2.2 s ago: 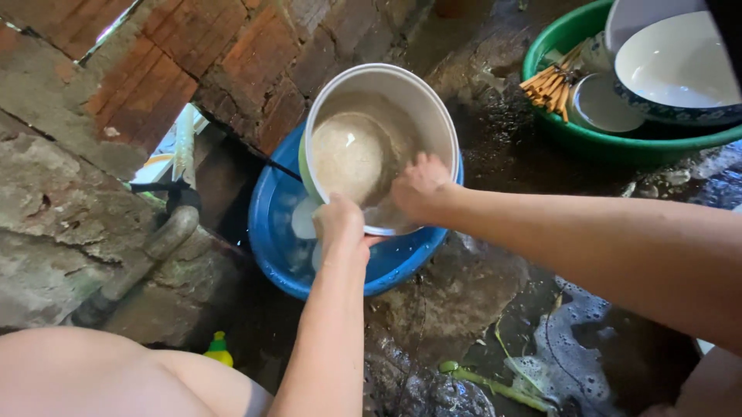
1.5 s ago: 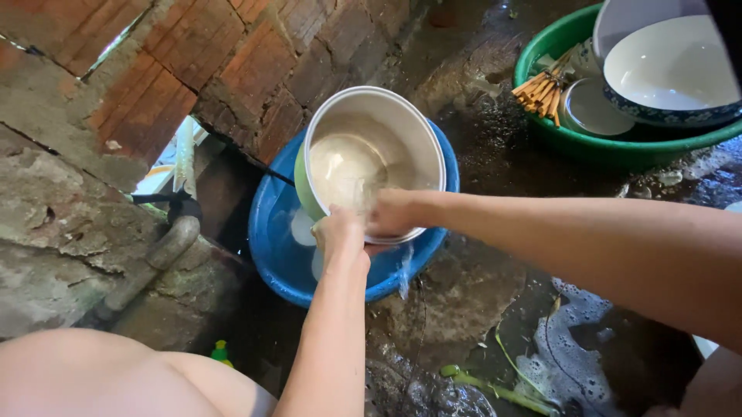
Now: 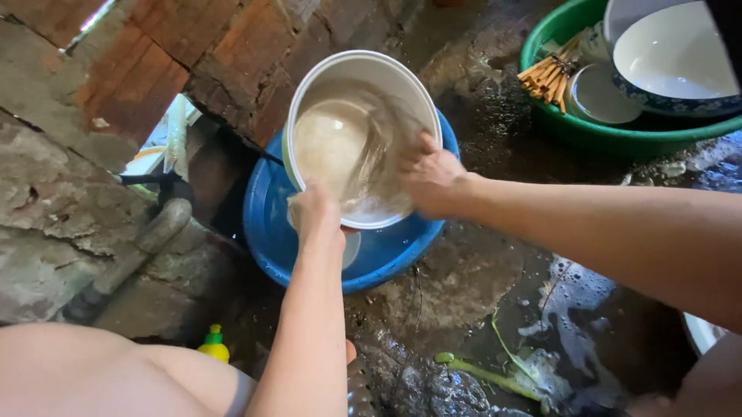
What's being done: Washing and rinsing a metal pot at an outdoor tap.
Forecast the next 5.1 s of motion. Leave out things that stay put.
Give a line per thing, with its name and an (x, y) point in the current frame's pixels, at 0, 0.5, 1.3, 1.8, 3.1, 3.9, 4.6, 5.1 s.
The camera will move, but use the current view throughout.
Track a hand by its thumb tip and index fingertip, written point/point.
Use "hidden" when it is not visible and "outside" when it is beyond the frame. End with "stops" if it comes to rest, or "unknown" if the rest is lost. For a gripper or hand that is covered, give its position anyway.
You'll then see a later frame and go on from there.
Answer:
silver metal pot: (363, 139) (361, 138) (374, 146) (381, 141) (361, 94) (384, 88) (314, 105) (320, 93)
left hand: (307, 172)/(319, 184) (308, 159)/(310, 180) (344, 186)/(363, 181) (345, 193)/(361, 187) (354, 163)/(266, 115) (370, 171)/(287, 101) (166, 41)/(43, 5) outside
right hand: (420, 194)/(397, 174) (414, 191)/(408, 183) (390, 195)/(388, 200) (383, 226)/(387, 226) (371, 164)/(376, 176) (366, 148)/(365, 164) (348, 146)/(342, 151) (334, 135)/(325, 137)

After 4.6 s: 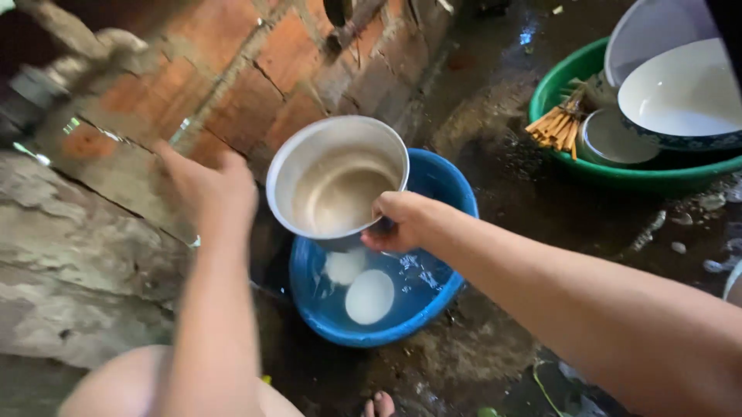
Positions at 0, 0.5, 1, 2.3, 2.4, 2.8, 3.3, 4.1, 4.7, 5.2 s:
silver metal pot: (339, 182) (342, 174) (312, 190) (340, 204) (340, 205) (343, 209) (346, 179) (361, 218) (368, 181) (374, 187)
water tap handle: (56, 21) (43, 16) outside (66, 6) (67, 5) outside hidden hidden hidden hidden
left hand: (226, 154)/(150, 142) (104, 72)/outside (112, 58)/outside (135, 59)/outside (136, 59)/outside (133, 48)/outside (124, 19)/outside (324, 245)/(324, 236) (322, 215)/(318, 209) (328, 220)/(326, 216)
right hand: (369, 214)/(364, 218) (355, 206)/(348, 208) (326, 215)/(318, 216) (341, 220)/(334, 221) (341, 222)/(334, 222) (343, 225)/(337, 225) (362, 208)/(351, 212) (396, 209)/(400, 167) (415, 186)/(422, 145) (417, 186)/(419, 145)

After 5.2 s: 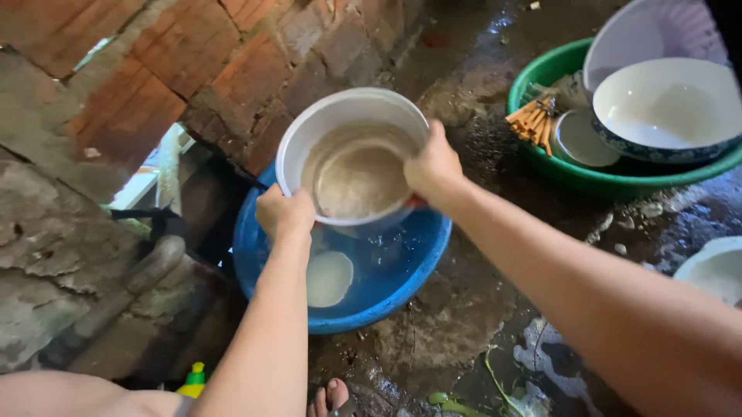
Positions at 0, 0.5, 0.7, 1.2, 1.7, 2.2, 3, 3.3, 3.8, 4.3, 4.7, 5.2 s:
silver metal pot: (356, 159) (358, 166) (333, 158) (321, 158) (344, 214) (347, 146) (268, 108) (269, 108) (300, 105) (314, 124) (306, 125) (323, 151)
left hand: (295, 192)/(292, 186) (303, 203)/(301, 199) (277, 187)/(273, 180) (292, 197)/(287, 194) (278, 208)/(283, 211) (284, 178)/(274, 165) (307, 172)/(319, 176) (310, 173)/(318, 174) (336, 204)/(330, 194) outside outside outside
right hand: (411, 164)/(417, 116) (409, 156)/(419, 113) (395, 184)/(414, 138) (373, 171)/(377, 103) (382, 158)/(382, 172) (383, 202)/(376, 206) (368, 164)/(369, 100) (357, 163)/(373, 99) (375, 164)/(410, 92) (332, 164)/(307, 158) (320, 170)/(293, 166) (324, 182)/(300, 173)

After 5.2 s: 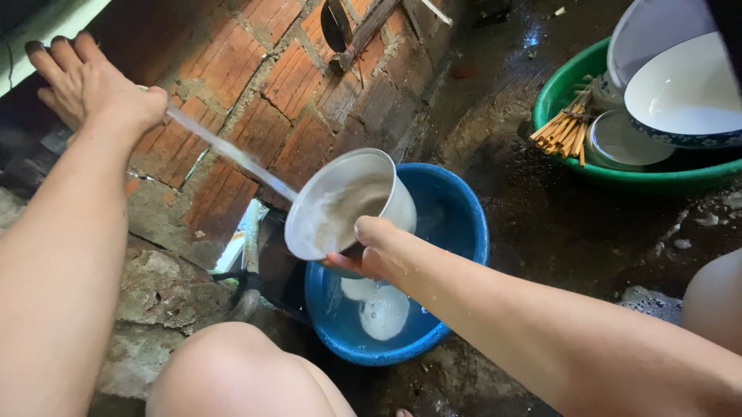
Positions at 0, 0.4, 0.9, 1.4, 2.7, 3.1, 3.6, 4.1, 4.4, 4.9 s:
silver metal pot: (349, 207) (359, 220) (357, 224) (346, 232) (409, 190) (429, 201) (437, 200) (438, 193) (431, 193) (423, 197)
left hand: (155, 100)/(73, 42) (152, 97)/(68, 38) (161, 80)/(73, 27) (123, 30)/(60, 49) (397, 248)/(389, 242) (403, 248)/(398, 254) (409, 240)/(407, 248) (409, 234)/(401, 247) (399, 235)/(399, 247) (396, 235)/(393, 248)
right hand: (352, 232)/(334, 227) (359, 239)/(348, 238) (357, 242)/(347, 244) (352, 248)/(346, 246) (405, 252)/(410, 252) (457, 235)/(462, 227) (432, 254)/(453, 261) (424, 245)/(432, 258) (459, 253)/(466, 227) (453, 262)/(452, 239)

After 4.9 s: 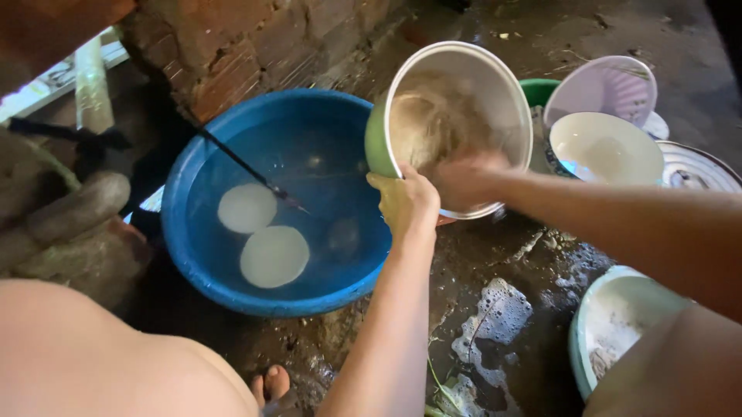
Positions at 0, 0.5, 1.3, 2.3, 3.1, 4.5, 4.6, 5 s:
silver metal pot: (451, 129) (455, 130) (449, 130) (457, 123) (458, 120) (464, 132) stops
left hand: (399, 161)/(370, 176) (401, 161)/(378, 176) (397, 149)/(387, 153) (412, 145)/(388, 170) (416, 135)/(379, 148) (414, 145)/(387, 151) (425, 140)/(387, 145) (409, 155)/(382, 166)
right hand: (432, 215)/(430, 189) (422, 204)/(437, 186) (476, 221)/(445, 198) (443, 227)/(438, 208) (478, 205)/(453, 190) (494, 215)/(464, 205) (500, 206)/(474, 198) (470, 224)/(452, 208)

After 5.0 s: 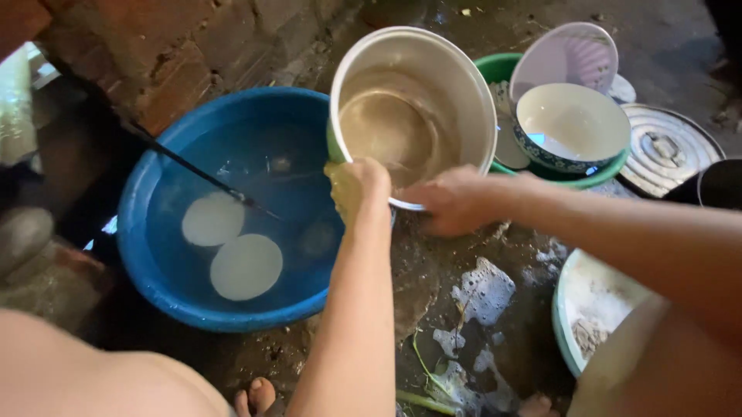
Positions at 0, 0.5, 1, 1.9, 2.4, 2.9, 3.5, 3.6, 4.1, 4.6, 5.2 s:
silver metal pot: (413, 117) (399, 114) (421, 126) (401, 123) (409, 121) (408, 118) (390, 119) (398, 121) (409, 121) stops
left hand: (355, 151)/(331, 166) (351, 150)/(324, 150) (354, 159)/(328, 166) (361, 157)/(319, 162) (346, 157)/(328, 160) (346, 144)/(318, 140) (358, 165)/(318, 172) (359, 170)/(325, 177) (356, 163)/(320, 154) (346, 147)/(311, 131) (363, 168)/(340, 181)
right hand: (428, 216)/(410, 201) (442, 212)/(407, 190) (415, 232)/(395, 213) (413, 212)/(407, 208) (403, 243)/(374, 209) (395, 239)/(377, 206) (410, 215)/(392, 203) (399, 216)/(394, 207) (390, 231)/(378, 209) (389, 240)/(370, 209) (399, 216)/(401, 209)

